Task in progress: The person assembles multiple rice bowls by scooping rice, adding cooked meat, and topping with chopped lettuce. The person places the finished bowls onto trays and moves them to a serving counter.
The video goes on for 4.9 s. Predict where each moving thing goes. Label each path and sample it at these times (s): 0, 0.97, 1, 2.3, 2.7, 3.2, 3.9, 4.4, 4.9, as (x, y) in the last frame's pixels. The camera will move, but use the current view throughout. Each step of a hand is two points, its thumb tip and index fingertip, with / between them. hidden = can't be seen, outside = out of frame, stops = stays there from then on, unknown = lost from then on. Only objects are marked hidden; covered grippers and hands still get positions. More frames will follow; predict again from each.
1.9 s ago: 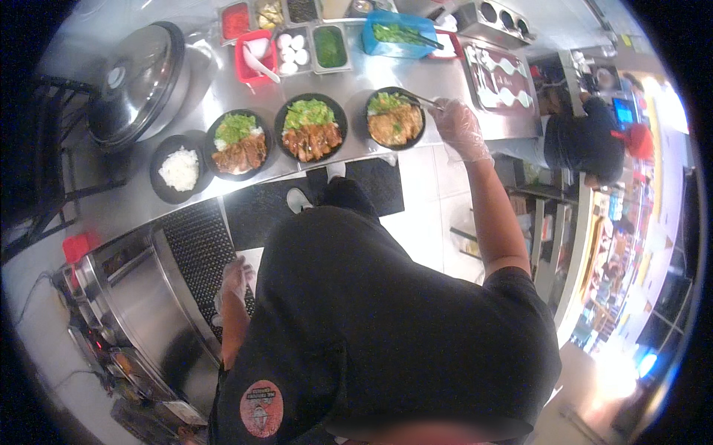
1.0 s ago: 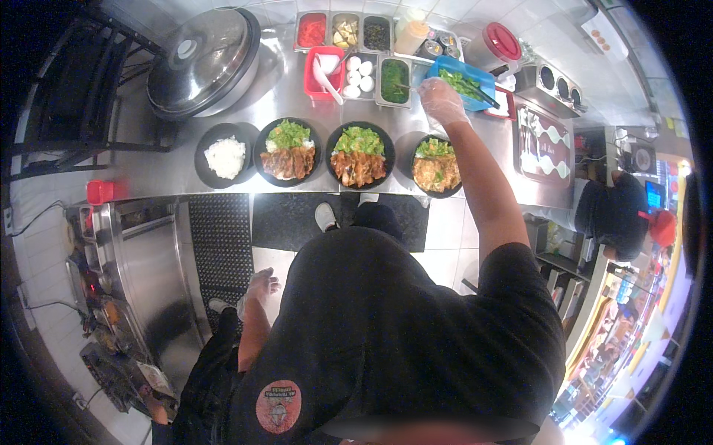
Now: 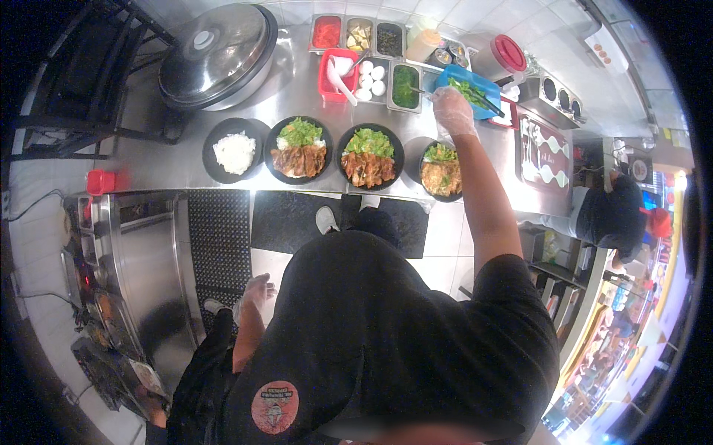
small metal garnish utensil: (421, 92) (394, 167) (393, 168) (413, 88) (419, 89) (425, 95) (422, 92) (424, 97) (426, 110)
left hand: (266, 274)/(269, 276) (262, 270)/(264, 273) (262, 269)/(264, 272) (272, 274)/(276, 275) (282, 278)/(285, 280) (272, 265)/(274, 266) (266, 268)/(270, 269) stops
right hand: (437, 98)/(438, 101) (413, 171)/(418, 171) (410, 174)/(415, 173) (423, 85)/(427, 87) (432, 87)/(435, 89) (436, 98)/(439, 101) (436, 98)/(437, 99) (434, 103)/(437, 106) (434, 115)/(437, 118)

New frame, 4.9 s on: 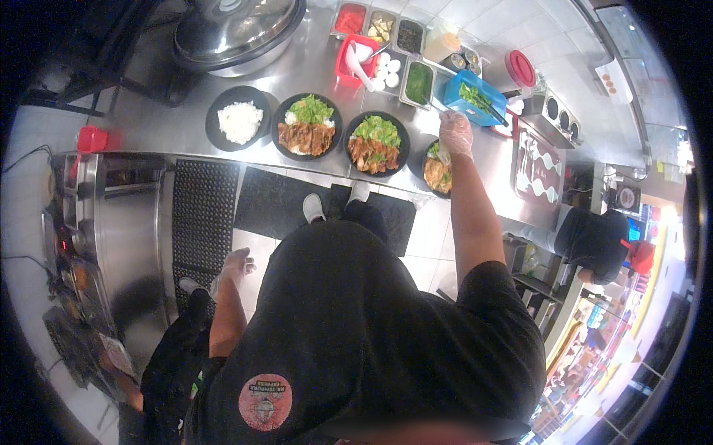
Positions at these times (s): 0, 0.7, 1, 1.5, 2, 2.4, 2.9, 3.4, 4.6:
small metal garnish utensil: (435, 107) (374, 106) (321, 135) (364, 108) (423, 90) (423, 90) (423, 90) hidden hidden
black bowl of glazed chicken and lettuce: (375, 144) (375, 144) (375, 144) (375, 144) (375, 144) (375, 144) (375, 144) (372, 143) (561, 181)
black bowl of glazed chicken, rice and lettuce: (306, 126) (306, 126) (306, 126) (306, 126) (306, 126) (306, 126) (306, 126) (306, 126) (538, 187)
left hand: (248, 249)/(251, 252) (252, 251)/(253, 253) (253, 256)/(255, 257) (251, 263)/(254, 263) (243, 262)/(244, 265) (263, 224)/(264, 226) (282, 155)/(270, 143) (287, 150)/(282, 139) (514, 200)/(505, 179)
right hand: (442, 113)/(444, 116) (399, 120)/(400, 117) (340, 137)/(344, 136) (380, 124)/(384, 117) (443, 97)/(456, 96) (457, 216)/(452, 214) (388, 170)/(392, 159) (366, 178)/(376, 169) (540, 187)/(537, 190)

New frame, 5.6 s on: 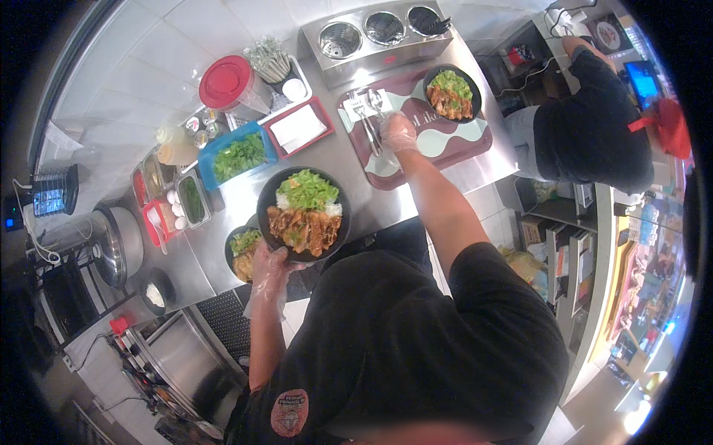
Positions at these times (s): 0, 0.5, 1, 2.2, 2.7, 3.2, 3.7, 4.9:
black bowl of glazed chicken and lettuce: (452, 93) (452, 93) (452, 93) (452, 93) (463, 113) (507, 205) (512, 261) (506, 296)
black bowl of glazed chicken, rice and lettuce: (304, 214) (368, 172) (400, 152) (399, 154) (402, 166) (430, 214) (460, 234) (476, 238)
maroon tray with green wavy pattern: (417, 123) (417, 123) (417, 123) (414, 128) (421, 140) (456, 202) (483, 242) (487, 257)
white paper napkin: (365, 106) (365, 106) (365, 106) (365, 106) (373, 106) (436, 149) (512, 198) (529, 222)
metal fork: (365, 122) (365, 122) (365, 122) (365, 122) (368, 119) (431, 163) (508, 203) (524, 214)
metal spoon: (379, 109) (371, 111) (371, 111) (371, 111) (383, 110) (449, 162) (514, 212) (525, 226)
left hand: (288, 247)/(285, 226) (358, 200)/(351, 184) (392, 174)/(380, 160) (348, 164)/(345, 169) (347, 163)/(344, 167) (378, 182)/(371, 182) (434, 166)/(424, 164) (481, 174)/(475, 173)
right hand: (384, 122)/(388, 123) (417, 136)/(418, 140) (484, 114)/(475, 119) (466, 111)/(467, 109) (477, 136)/(478, 134) (503, 223)/(504, 220) (493, 277)/(488, 277) (479, 311)/(476, 311)

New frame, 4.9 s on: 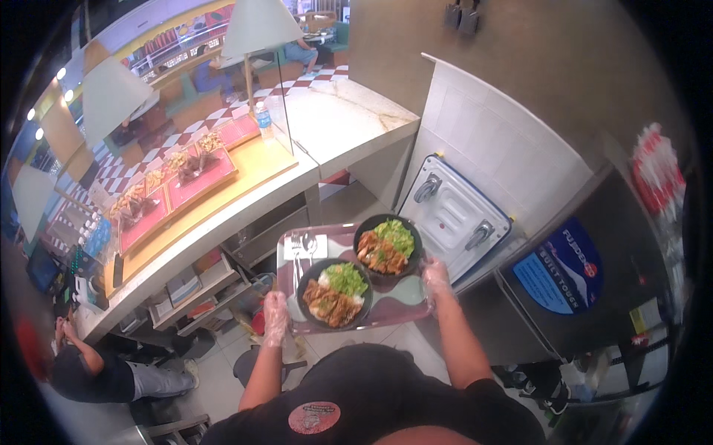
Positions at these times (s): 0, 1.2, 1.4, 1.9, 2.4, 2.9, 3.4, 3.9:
black bowl of glazed chicken and lettuce: (388, 246) (398, 243) (396, 248) (370, 246) (362, 243) (334, 250) (318, 236) (313, 208)
black bowl of glazed chicken, rice and lettuce: (335, 294) (341, 269) (333, 255) (327, 205) (324, 203) (334, 201) (341, 191) (332, 168)
maroon tray with green wavy pattern: (354, 277) (361, 262) (356, 259) (349, 233) (343, 234) (342, 237) (339, 225) (331, 201)
white paper napkin: (305, 246) (326, 228) (337, 211) (371, 191) (372, 190) (390, 215) (393, 218) (380, 193)
metal fork: (297, 254) (315, 234) (326, 214) (365, 184) (362, 183) (382, 206) (390, 203) (377, 179)
metal spoon: (310, 249) (330, 229) (340, 212) (371, 192) (368, 191) (379, 214) (381, 213) (371, 189)
left hand: (277, 295)/(278, 299) (297, 258)/(296, 260) (284, 240)/(283, 236) (290, 308)/(286, 300) (319, 417)/(318, 418) (361, 438)/(361, 438) outside outside
right hand: (415, 263)/(417, 265) (424, 262)/(425, 266) (413, 275)/(413, 279) (347, 318)/(348, 320) (391, 217)/(393, 226) (375, 241)/(371, 249) (351, 243)/(349, 244) (351, 217)/(350, 218)

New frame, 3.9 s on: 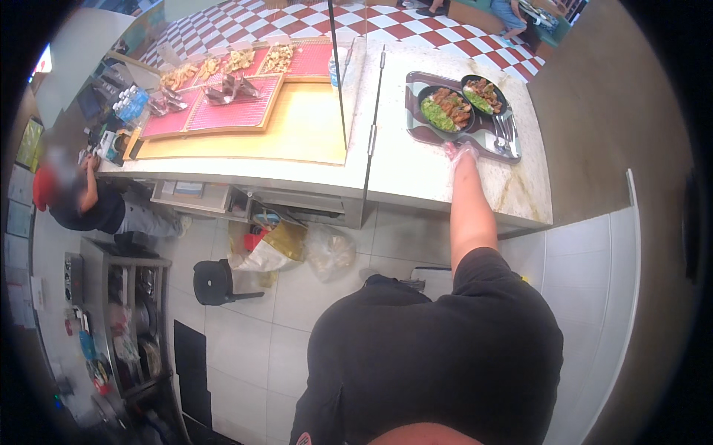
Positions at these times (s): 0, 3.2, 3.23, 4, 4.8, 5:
maroon tray with green wavy pattern: hidden hidden hidden hidden (101, 313) (73, 311)
left hand: (305, 366)/(306, 368) (187, 443)/(191, 442) (185, 442)/(189, 441) (132, 432)/(133, 431) (76, 324)/(78, 325) (77, 324)/(78, 325)
right hand: (467, 142)/(462, 144) (130, 298)/(131, 298) (130, 297)/(131, 297) (130, 301)/(131, 300) (125, 315)/(130, 316) (87, 312)/(92, 305)

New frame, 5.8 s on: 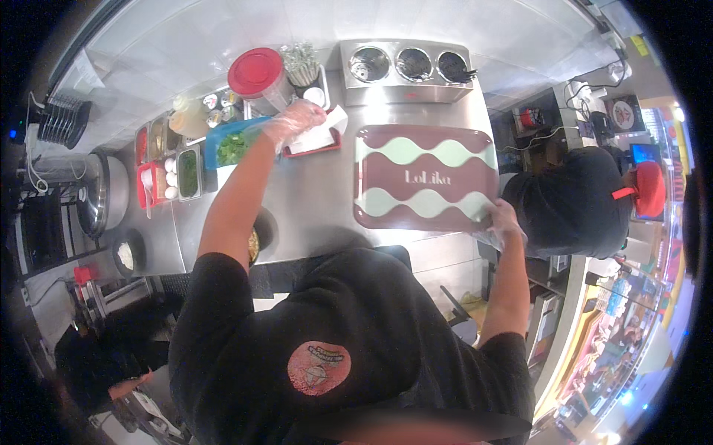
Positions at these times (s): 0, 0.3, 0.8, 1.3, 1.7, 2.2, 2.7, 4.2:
maroon tray with green wavy pattern: (426, 178) (402, 156) (403, 154) (402, 154) (419, 151) stops
white paper napkin: (326, 125) (367, 109) (363, 130) (364, 138) (368, 128) (362, 131) stops
left hand: (329, 118)/(323, 120) (362, 110)/(358, 108) (360, 117)/(357, 117) (367, 146)/(362, 140) (374, 118)/(365, 119) (414, 74)/(409, 72) (394, 78)/(388, 75) (360, 152)/(353, 153)
right hand: (488, 210)/(488, 211) (461, 172)/(462, 177) (460, 170)/(463, 172) (459, 169)/(463, 173) (481, 139)/(483, 147) (428, 75)/(431, 71) (426, 80)/(427, 76) (366, 147)/(373, 144)

